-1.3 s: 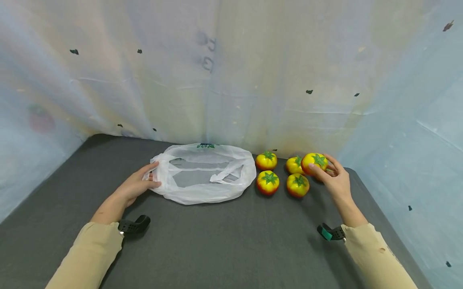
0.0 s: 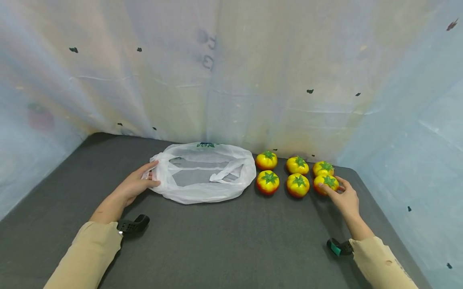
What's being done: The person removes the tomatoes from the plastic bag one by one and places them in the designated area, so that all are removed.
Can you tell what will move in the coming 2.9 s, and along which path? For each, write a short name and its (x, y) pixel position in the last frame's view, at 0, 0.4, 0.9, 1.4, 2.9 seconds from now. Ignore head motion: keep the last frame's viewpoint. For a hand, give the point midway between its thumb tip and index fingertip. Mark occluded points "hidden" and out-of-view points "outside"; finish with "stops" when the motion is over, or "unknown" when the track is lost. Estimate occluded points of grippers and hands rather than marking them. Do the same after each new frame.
right hand: (328, 181) (328, 184) (329, 184) (330, 176) (286, 169)

